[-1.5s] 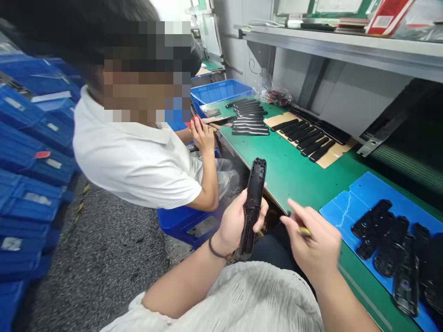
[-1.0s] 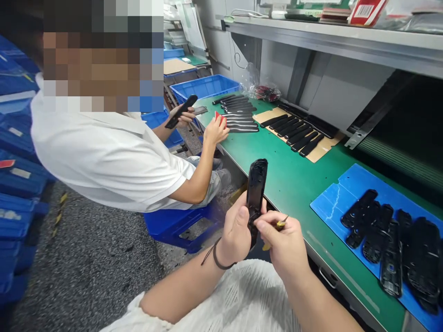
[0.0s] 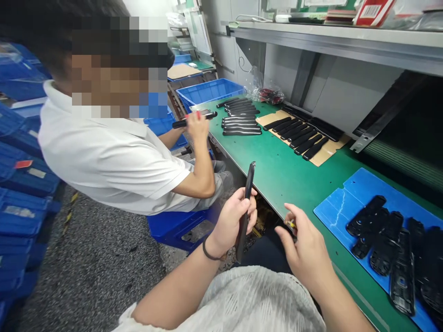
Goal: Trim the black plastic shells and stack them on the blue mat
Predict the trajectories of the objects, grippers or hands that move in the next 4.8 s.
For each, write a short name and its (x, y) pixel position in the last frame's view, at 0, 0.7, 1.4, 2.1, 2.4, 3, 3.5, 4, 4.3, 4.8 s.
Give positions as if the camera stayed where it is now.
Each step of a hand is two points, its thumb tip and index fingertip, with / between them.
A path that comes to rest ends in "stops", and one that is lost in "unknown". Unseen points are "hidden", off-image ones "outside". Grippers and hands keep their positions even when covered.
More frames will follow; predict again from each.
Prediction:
long black plastic shell: (245, 210) (270, 234) (272, 223) (268, 216) (262, 208) (243, 198) (246, 203) (262, 242) (269, 252) (270, 243)
yellow utility knife: (291, 225) (332, 205) (307, 222) (299, 232) (292, 239) (273, 235) (264, 237) (288, 240) (305, 243) (312, 245)
left hand: (251, 197)/(257, 195) (272, 214)/(278, 226) (274, 199)/(282, 210) (270, 192)/(278, 201) (264, 184)/(270, 192) (237, 179)/(248, 183) (242, 181)/(249, 187) (264, 223)/(260, 236) (273, 230)/(264, 240) (267, 221)/(264, 236)
right hand: (281, 227)/(281, 211) (278, 216)/(301, 210) (263, 237)/(284, 230) (258, 248)/(277, 241) (246, 274)/(270, 254) (259, 244)/(266, 230) (254, 241)/(255, 232) (283, 254)/(275, 249) (262, 273)/(280, 258) (265, 263)/(286, 260)

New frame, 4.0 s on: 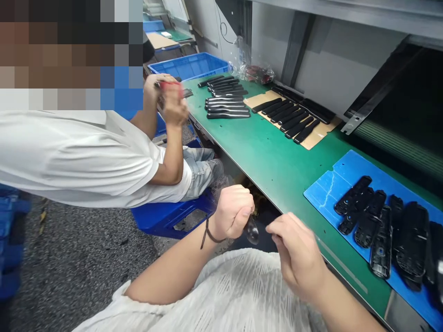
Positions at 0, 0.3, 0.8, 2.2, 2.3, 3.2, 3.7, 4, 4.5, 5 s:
long black plastic shell: (250, 228) (257, 237) (258, 228) (268, 223) (267, 226) (262, 236) (262, 224) (261, 219) (253, 203) (240, 194)
yellow utility knife: (277, 224) (295, 225) (301, 227) (302, 230) (294, 228) (312, 222) (298, 227) (294, 230) (285, 232) (284, 238)
left hand: (251, 209)/(248, 222) (261, 215)/(253, 225) (255, 206)/(253, 221) (263, 234)/(259, 230) (261, 233)/(255, 232) (268, 211)/(266, 231) (262, 190)/(263, 215) (258, 182)/(263, 207) (247, 164)/(256, 191) (227, 153)/(241, 173)
right hand: (272, 238)/(264, 234) (249, 258)/(269, 241) (252, 248)/(275, 243) (286, 232)/(287, 237) (278, 244)/(282, 232) (268, 236)/(281, 227) (259, 240)/(273, 234) (256, 238)/(271, 238) (244, 251)/(263, 247) (242, 244)/(261, 248)

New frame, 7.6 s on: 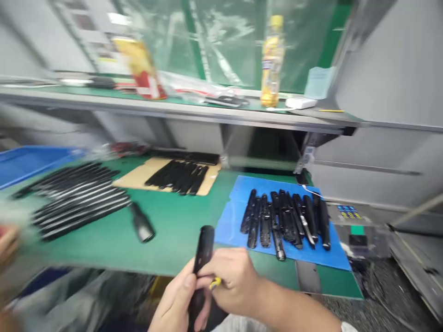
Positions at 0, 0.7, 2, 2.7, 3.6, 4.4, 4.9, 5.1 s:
long black plastic shell: (201, 275) outside outside outside outside outside outside outside
yellow utility knife: (216, 281) outside (188, 265) (177, 306) (177, 326) outside outside outside
left hand: (188, 275)/(207, 260) outside/(97, 304) outside/(164, 308) (111, 327)/(153, 290) (96, 321)/(136, 297) outside/(81, 302) (67, 323)/(106, 297) outside/(61, 329)
right hand: (198, 285)/(198, 290) outside outside/(174, 291) outside outside outside outside outside

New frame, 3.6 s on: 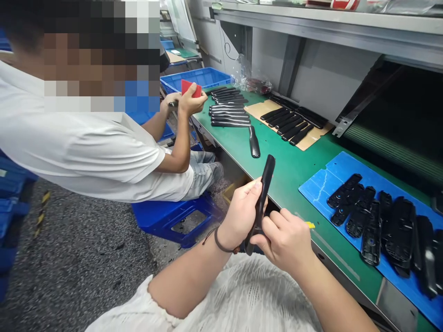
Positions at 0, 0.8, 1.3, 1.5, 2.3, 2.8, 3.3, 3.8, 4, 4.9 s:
long black plastic shell: (260, 204) (230, 184) (238, 193) (247, 198) (256, 237) (256, 232) (266, 219) (260, 228) stops
yellow utility knife: (289, 224) (259, 225) (253, 234) (269, 241) (285, 234) (294, 230) (299, 228) (285, 218) hidden hidden
left hand: (263, 178)/(272, 184) (224, 165)/(235, 165) (230, 171)/(243, 173) (223, 186)/(224, 172) (259, 220)/(254, 232) (256, 213)/(253, 227) (264, 217)/(264, 231) (259, 219)/(264, 237) (260, 223)/(258, 240) (260, 220)/(262, 235)
right hand: (250, 240)/(267, 235) (256, 224)/(254, 219) (243, 230)/(243, 231) (255, 235)/(256, 235) (249, 258)/(266, 245) (252, 246)/(272, 246) (266, 228)/(275, 231) (270, 234)/(281, 227) (264, 235)/(282, 230) (277, 228)/(286, 238)

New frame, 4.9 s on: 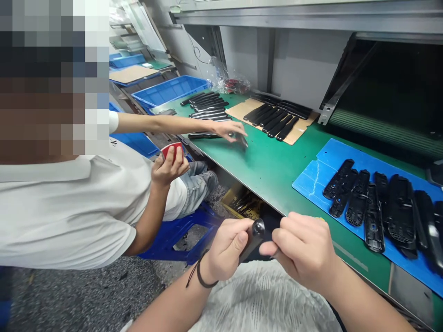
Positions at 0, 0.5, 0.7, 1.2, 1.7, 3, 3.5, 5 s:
long black plastic shell: (252, 239) (247, 252) (247, 253) (246, 249) (247, 240) (226, 207) (211, 205) (245, 241)
yellow utility knife: hidden (300, 223) (303, 223) (292, 228) (286, 233) (274, 247) hidden hidden
left hand: (247, 233)/(254, 247) (250, 228)/(252, 252) (251, 226)/(254, 250) (246, 208)/(253, 231) (246, 197)/(255, 218) (210, 171)/(225, 183) (189, 181)/(202, 184) (245, 229)/(240, 238)
right hand: (265, 240)/(280, 248) (250, 239)/(275, 237) (252, 238)/(277, 236) (244, 249)/(265, 237) (243, 250)/(264, 243) (228, 263)/(253, 257) (256, 229)/(245, 216) (242, 267)/(263, 258)

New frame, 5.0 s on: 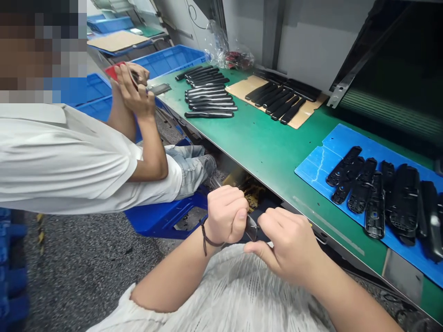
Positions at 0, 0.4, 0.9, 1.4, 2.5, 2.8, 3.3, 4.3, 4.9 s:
long black plastic shell: (247, 222) (249, 224) (248, 227) (248, 240) (241, 234) (242, 232) (250, 231) (254, 226) (262, 218)
yellow utility knife: hidden (292, 226) (276, 232) (273, 211) (284, 238) (289, 236) (276, 233) (295, 225) (313, 222)
left hand: (247, 211)/(242, 220) (245, 206)/(242, 218) (243, 208)/(245, 221) (254, 218)/(249, 234) (236, 221)/(241, 227) (235, 218)/(239, 226) (245, 210)/(245, 224) (254, 202)/(245, 224) (264, 198)/(252, 226)
right hand: (244, 247)/(265, 239) (246, 241)/(267, 240) (257, 241)/(257, 231) (255, 215)/(260, 228) (234, 264)/(260, 255) (236, 259)/(262, 260) (259, 240)/(260, 235) (243, 247)/(267, 235) (256, 233)/(280, 236)

